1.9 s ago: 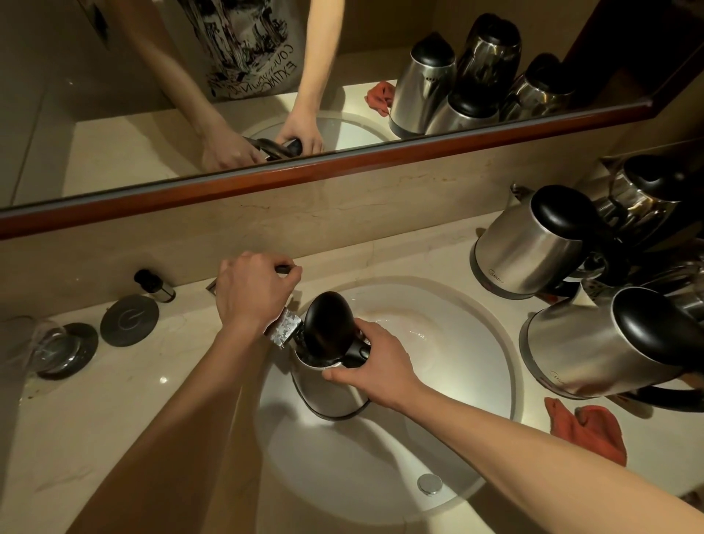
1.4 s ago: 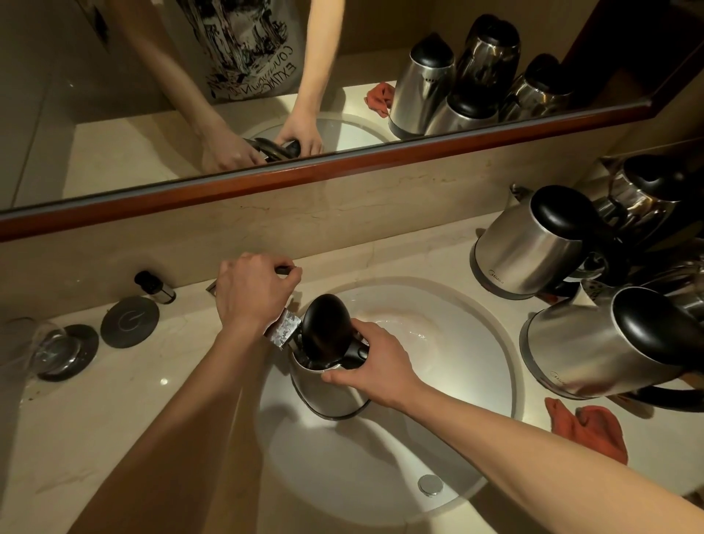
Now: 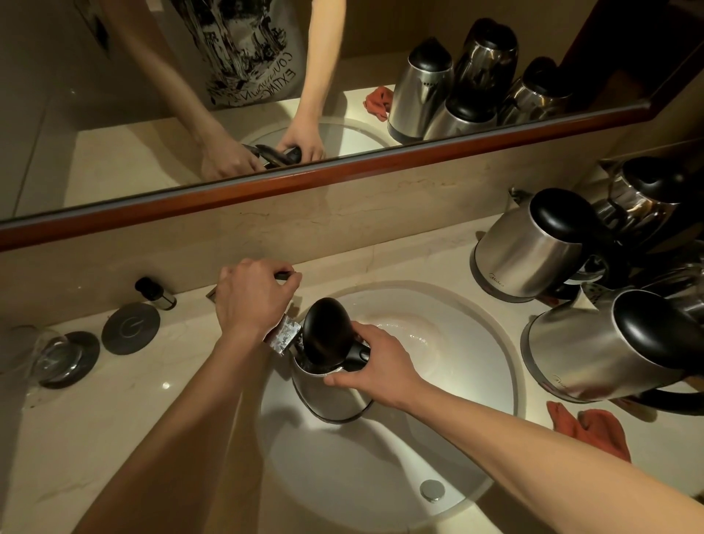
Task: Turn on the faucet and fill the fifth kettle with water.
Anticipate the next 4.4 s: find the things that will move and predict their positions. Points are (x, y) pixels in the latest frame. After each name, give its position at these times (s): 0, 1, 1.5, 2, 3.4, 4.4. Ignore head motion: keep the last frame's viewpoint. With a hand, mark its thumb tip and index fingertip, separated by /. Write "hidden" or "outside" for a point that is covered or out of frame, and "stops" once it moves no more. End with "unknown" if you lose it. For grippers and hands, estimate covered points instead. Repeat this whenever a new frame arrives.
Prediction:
steel kettle with black lid: (329, 372) (331, 372) (330, 372) (329, 373) (328, 371) (353, 367)
left hand: (294, 266)/(291, 268) (294, 265)/(292, 269) (294, 263)/(292, 269) (293, 265)/(292, 271) (293, 265)/(293, 272) (343, 300)/(343, 283)
right hand: (325, 376)/(336, 325) (327, 376)/(336, 325) (327, 378)/(333, 329) (324, 379)/(330, 326) (324, 376)/(332, 318) (357, 379)/(370, 325)

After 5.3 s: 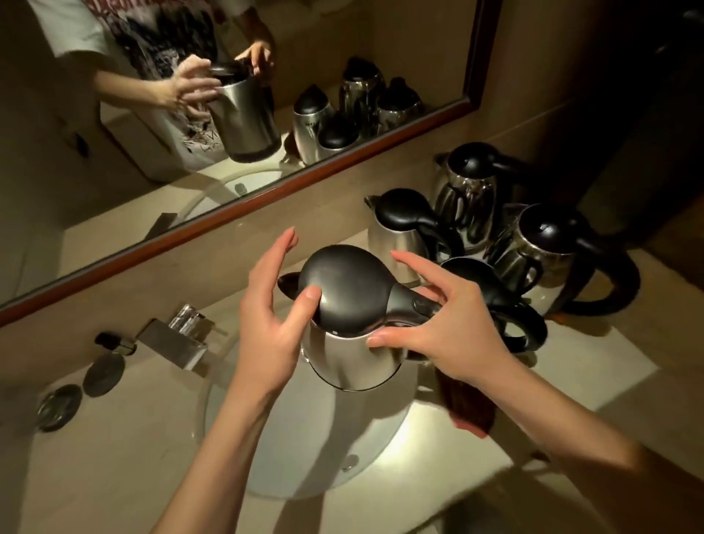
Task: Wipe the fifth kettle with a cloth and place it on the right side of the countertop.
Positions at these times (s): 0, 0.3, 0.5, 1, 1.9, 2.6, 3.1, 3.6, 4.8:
steel kettle with black lid: (352, 319) (435, 343) (482, 383) (625, 467) (683, 524) outside (664, 488) (570, 447) (615, 425)
red cloth: (468, 405) (468, 405) (468, 405) (468, 405) (442, 400) outside (578, 489) (483, 447) (451, 413)
left hand: (317, 285)/(293, 230) (403, 302)/(361, 240) (442, 340)/(393, 254) (473, 404)/(449, 352) (424, 410)/(450, 390) outside/(598, 503) outside/(594, 466) (519, 501)/(482, 426) (434, 412)/(474, 395)
right hand: (370, 348)/(390, 253) (469, 371)/(487, 266) (525, 410)/(559, 301) outside outside outside outside (647, 470)/(623, 340) (676, 440)/(658, 336)

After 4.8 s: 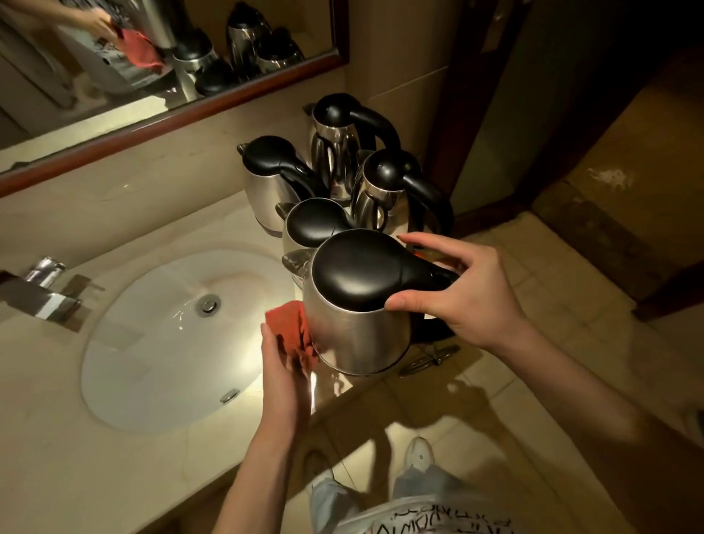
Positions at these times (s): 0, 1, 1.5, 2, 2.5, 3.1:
steel kettle with black lid: (361, 302) (406, 306) (432, 297) (434, 285) (442, 279) (437, 280)
red cloth: (290, 329) (340, 335) stops
left hand: (266, 326)/(307, 311) (410, 337)/(344, 280) (455, 328)/(373, 275) (452, 316)/(395, 265) (457, 307)/(404, 265) (445, 305)/(397, 262)
right hand: (391, 305)/(400, 234) (438, 306)/(430, 242) (462, 302)/(453, 250) (461, 294)/(462, 251) (467, 278)/(458, 239) (454, 286)/(455, 239)

